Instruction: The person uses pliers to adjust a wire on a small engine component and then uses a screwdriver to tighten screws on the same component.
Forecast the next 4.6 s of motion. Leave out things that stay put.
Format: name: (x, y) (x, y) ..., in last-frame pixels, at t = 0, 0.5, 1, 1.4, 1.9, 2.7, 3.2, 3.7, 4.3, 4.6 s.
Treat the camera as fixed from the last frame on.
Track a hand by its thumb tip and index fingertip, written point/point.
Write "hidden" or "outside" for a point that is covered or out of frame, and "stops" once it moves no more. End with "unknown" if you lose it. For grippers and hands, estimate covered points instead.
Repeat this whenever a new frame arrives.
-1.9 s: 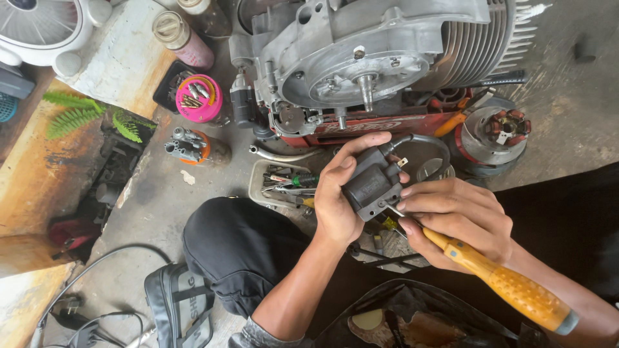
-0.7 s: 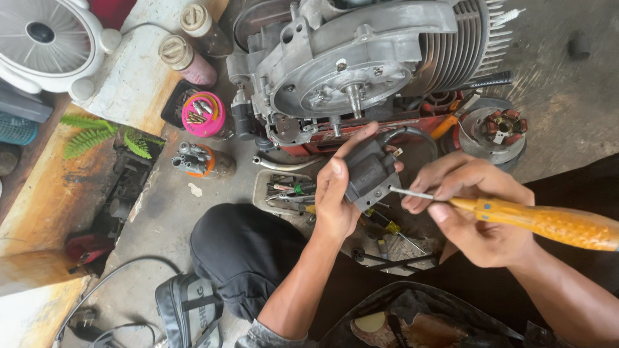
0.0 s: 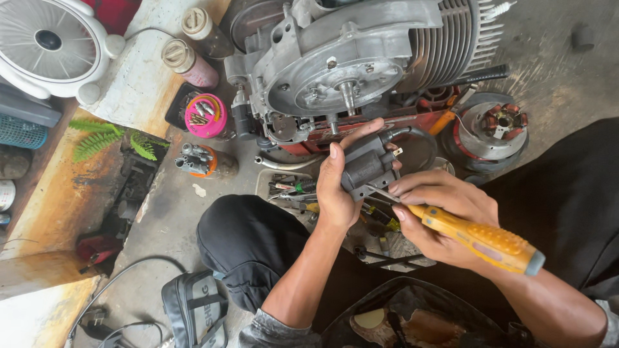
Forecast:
yellow-handled screwdriver: (464, 232) (458, 229) (505, 220) (479, 234) (471, 251) (470, 250) (466, 252) (464, 258) stops
right hand: (395, 209)/(404, 201) (392, 209)/(398, 199) (427, 203)/(435, 195) (408, 212)/(423, 204) (403, 215)/(427, 216) (401, 217)/(429, 216) (395, 217)/(420, 217) (397, 220)/(419, 223) stops

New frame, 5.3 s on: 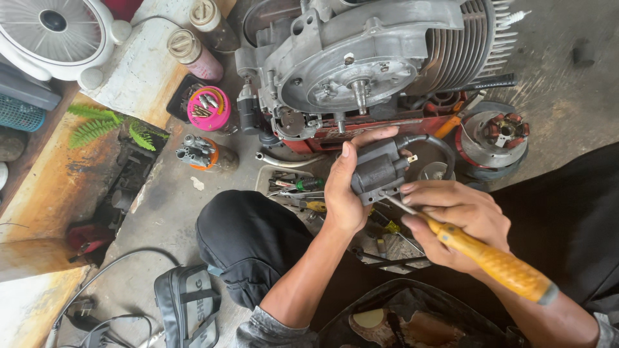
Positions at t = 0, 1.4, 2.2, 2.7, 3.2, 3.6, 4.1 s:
black ignition coil with cable: (378, 172) (360, 178) (375, 177) (382, 178) (380, 171) (384, 172) (386, 172)
yellow-handled screwdriver: (477, 250) (455, 173) (469, 167) (480, 172) (475, 192) (467, 175) (483, 171)
left hand: (348, 144)/(392, 133) (332, 151)/(369, 143) (335, 155)/(374, 136) (354, 151)/(389, 144) (349, 148)/(379, 138) (356, 151)/(385, 141) (357, 152)/(386, 141)
right hand: (401, 216)/(420, 225) (422, 129)/(414, 126) (450, 93)/(419, 98) (448, 122)/(442, 125) (427, 163)/(423, 159) (420, 156)/(420, 160) (433, 154)/(419, 158)

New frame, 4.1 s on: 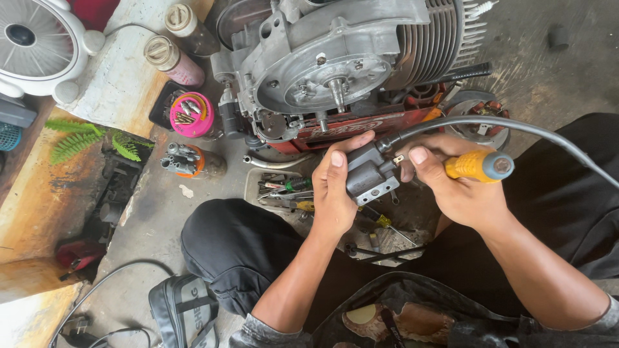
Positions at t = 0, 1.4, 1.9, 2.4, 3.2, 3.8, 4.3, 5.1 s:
black ignition coil with cable: (369, 173) (383, 173) (372, 166) (374, 166) (371, 168) (372, 169) stops
yellow-handled screwdriver: (464, 166) (451, 139) (527, 194) (480, 228) (486, 228) (457, 255) (460, 253) (463, 248)
left hand: (339, 155)/(368, 142) (356, 160)/(381, 142) (340, 145)/(369, 131) (340, 146)/(369, 130) (336, 146)/(368, 130) (339, 150)/(368, 134) stops
right hand: (415, 152)/(402, 156) (413, 162)/(406, 161) (481, 183)/(452, 183) (424, 204)/(422, 197) (428, 210)/(430, 199) (413, 221)/(413, 212) (422, 221)/(410, 214) (420, 221)/(415, 215)

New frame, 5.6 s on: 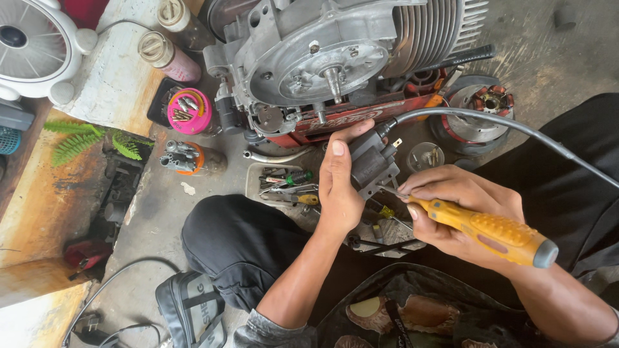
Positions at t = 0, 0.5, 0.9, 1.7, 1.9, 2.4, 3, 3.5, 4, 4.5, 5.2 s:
yellow-handled screwdriver: (472, 223) (464, 241) (466, 238) (445, 259) (446, 257) (453, 257) (457, 255) (454, 260) (468, 251) (471, 245) (468, 251)
right hand: (410, 207)/(413, 198) (410, 219)/(412, 206) (411, 216)/(413, 205) (402, 233)/(411, 228) (408, 224)/(407, 223) (411, 220)/(412, 225) (414, 221)/(412, 224) (405, 227)/(410, 225) (415, 220)/(410, 214) (412, 216)/(407, 212) (409, 223)/(411, 212)

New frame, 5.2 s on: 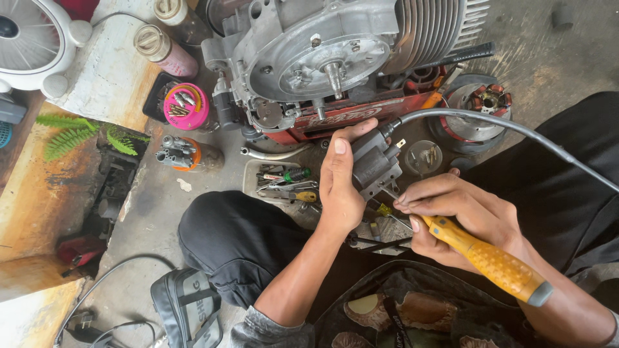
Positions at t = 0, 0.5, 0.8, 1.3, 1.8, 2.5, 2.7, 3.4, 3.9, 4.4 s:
yellow-handled screwdriver: (470, 247) (468, 245) (470, 251) (471, 247) (469, 249) (464, 235) (467, 229) (466, 226) (468, 226) (473, 224)
left hand: (339, 143)/(371, 128) (337, 140)/(372, 126) (338, 140)/(372, 124) (334, 139)/(370, 122) (334, 139)/(370, 122) (336, 142)/(368, 125) (335, 141)/(369, 123) (344, 139)/(371, 125) (351, 142)/(378, 122) (340, 137)/(383, 119)
right hand: (410, 219)/(413, 208) (409, 213)/(413, 207) (412, 220)/(420, 207) (416, 217)/(424, 208) (416, 218)/(425, 209) (409, 210)/(406, 199) (411, 207)/(411, 194) (412, 205)/(410, 192) (414, 206)/(410, 193) (418, 205)/(414, 192)

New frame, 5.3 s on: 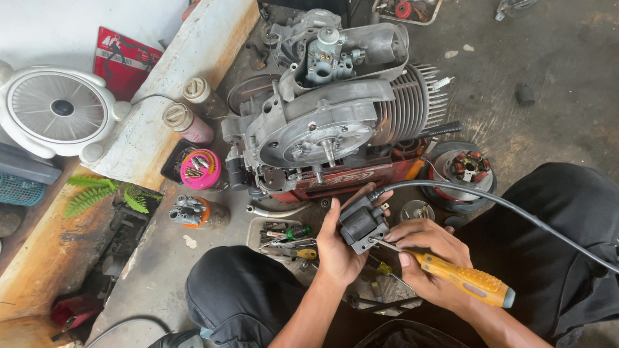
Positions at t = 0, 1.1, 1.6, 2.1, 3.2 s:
yellow-handled screwdriver: (449, 273) (455, 271) (459, 264) (459, 260) (456, 258)
left hand: (335, 198)/(373, 185) (340, 201)/(376, 186) (342, 201)/(373, 179) (338, 206)/(384, 186) (336, 202)/(382, 199)

